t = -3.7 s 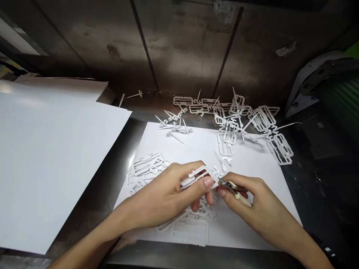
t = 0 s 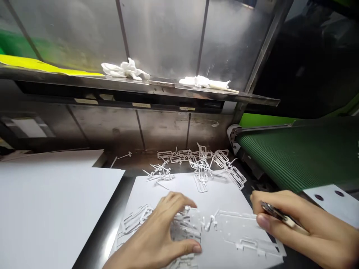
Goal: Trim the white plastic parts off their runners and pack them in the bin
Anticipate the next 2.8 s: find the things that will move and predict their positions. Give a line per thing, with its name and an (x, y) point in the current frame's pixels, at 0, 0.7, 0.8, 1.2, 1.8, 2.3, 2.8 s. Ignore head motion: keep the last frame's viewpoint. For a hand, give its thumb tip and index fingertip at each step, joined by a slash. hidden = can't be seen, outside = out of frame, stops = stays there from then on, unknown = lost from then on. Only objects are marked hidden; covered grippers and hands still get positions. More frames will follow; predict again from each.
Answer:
cream-handled side cutters: (280, 217) (210, 198) (207, 200) (211, 207) (221, 191) (219, 203) (230, 190)
white plastic frame: (186, 223) (176, 200) (174, 196) (174, 197) (187, 207) (194, 210) (193, 227)
white plastic frame: (250, 233) (179, 153) (173, 152) (172, 154) (184, 165) (180, 169) (209, 181)
white curly plastic runner: (210, 223) (178, 172) (173, 171) (173, 172) (185, 181) (185, 186) (202, 202)
left hand: (200, 255)/(194, 216) (166, 182)/(187, 186) (161, 180)/(183, 181) (161, 181)/(183, 182) (181, 189)/(197, 191) (189, 199)/(199, 194) (197, 206)/(207, 218)
right hand: (256, 214)/(268, 218) (202, 196)/(204, 207) (199, 200)/(201, 212) (200, 204)/(208, 219) (209, 193)/(207, 201) (206, 203)/(211, 217) (218, 186)/(217, 197)

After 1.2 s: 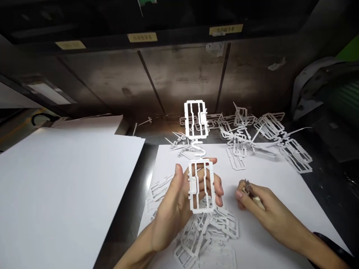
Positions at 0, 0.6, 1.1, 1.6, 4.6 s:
cream-handled side cutters: (252, 195) (275, 181) (274, 202) (301, 186) (327, 181)
white plastic frame: (201, 186) (222, 201) (231, 203) (230, 230) (201, 186)
white plastic frame: (196, 120) (215, 138) (209, 143) (257, 165) (209, 120)
white curly plastic runner: (198, 149) (217, 162) (217, 167) (243, 194) (205, 156)
left hand: (180, 162)/(213, 163) (212, 175)/(237, 179) (222, 187)/(238, 181) (238, 203)/(250, 216) (208, 179)/(215, 174)
right hand: (235, 189)/(245, 206) (254, 180)/(246, 186) (250, 197)/(255, 213) (275, 176)/(268, 188) (298, 172)/(288, 185)

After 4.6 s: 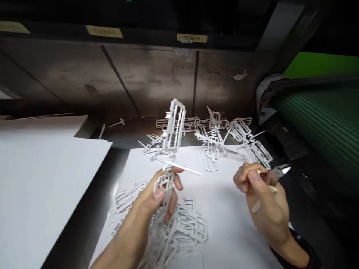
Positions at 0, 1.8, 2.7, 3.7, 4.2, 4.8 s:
cream-handled side cutters: (271, 179) (264, 187) (231, 188) (220, 211) (223, 214) (224, 216)
white plastic frame: (163, 194) (181, 231) (174, 197) (184, 215) (184, 213) (187, 217)
white plastic frame: (175, 125) (226, 176) (206, 145) (222, 165) (221, 171) (225, 175)
white curly plastic runner: (170, 161) (202, 204) (192, 171) (203, 190) (204, 193) (207, 196)
left hand: (168, 187)/(181, 180) (188, 196)/(203, 249) (193, 191)/(189, 198) (196, 208)/(199, 184) (197, 214)/(201, 188) (201, 218)/(203, 189)
right hand: (251, 172)/(244, 185) (244, 178)/(240, 195) (214, 186)/(217, 196) (206, 212)/(216, 225) (208, 218)/(217, 230) (208, 221)/(214, 232)

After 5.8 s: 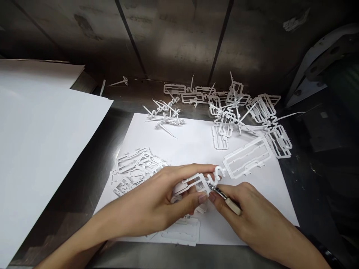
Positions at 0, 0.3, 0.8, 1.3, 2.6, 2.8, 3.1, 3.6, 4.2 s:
cream-handled side cutters: (225, 199) (225, 197) (236, 173) (262, 162) (231, 187) (228, 191) (228, 194) (228, 197) (225, 195)
white plastic frame: (192, 188) (190, 183) (187, 181) (164, 204) hidden hidden hidden hidden hidden
white plastic frame: (246, 158) (229, 167) (226, 165) (228, 173) (189, 176) (190, 181) (190, 184) stops
white curly plastic runner: (217, 176) (217, 176) (214, 173) (231, 141) (212, 156) (217, 165) (218, 171) stops
left hand: (211, 195)/(217, 172) (213, 189)/(217, 166) (209, 189)/(213, 169) (167, 165)/(167, 151) (213, 182)/(208, 192) (212, 190)/(208, 198) (211, 195)/(210, 203) (209, 198)/(202, 205) (210, 192)/(204, 203)
right hand: (211, 197)/(224, 217) (211, 194)/(230, 215) (226, 173)/(221, 160) (238, 159)/(244, 181) (212, 183)/(229, 200) (211, 188)/(215, 203) (209, 192)/(213, 208) (207, 197)/(210, 214) (209, 192)/(216, 211)

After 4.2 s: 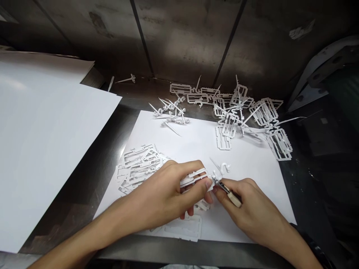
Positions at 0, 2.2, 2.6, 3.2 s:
cream-handled side cutters: (228, 192) hidden outside (234, 162)
pair of white frames on a runner: hidden hidden (232, 231) (180, 111)

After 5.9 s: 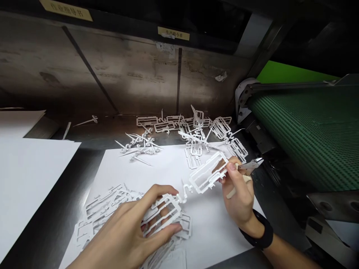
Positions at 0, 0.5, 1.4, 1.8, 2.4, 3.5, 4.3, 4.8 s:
cream-handled side cutters: (246, 170) (252, 169) (238, 173) (246, 177) (244, 177) (243, 176) (233, 189) (229, 192)
pair of white frames on a runner: (185, 192) (151, 158) (161, 174) (188, 207) (186, 206) (166, 170) (179, 178) (182, 178)
left hand: (173, 225)/(173, 196) (146, 178)/(163, 170) (140, 177)/(179, 202) (175, 200)/(195, 256) unknown
right hand: (230, 163)/(227, 178) (236, 162)/(227, 175) (221, 171)/(215, 182) (227, 172)/(223, 180) (226, 172)/(223, 186) (214, 173)/(216, 178) (213, 183)/(209, 196) (210, 187)/(206, 198)

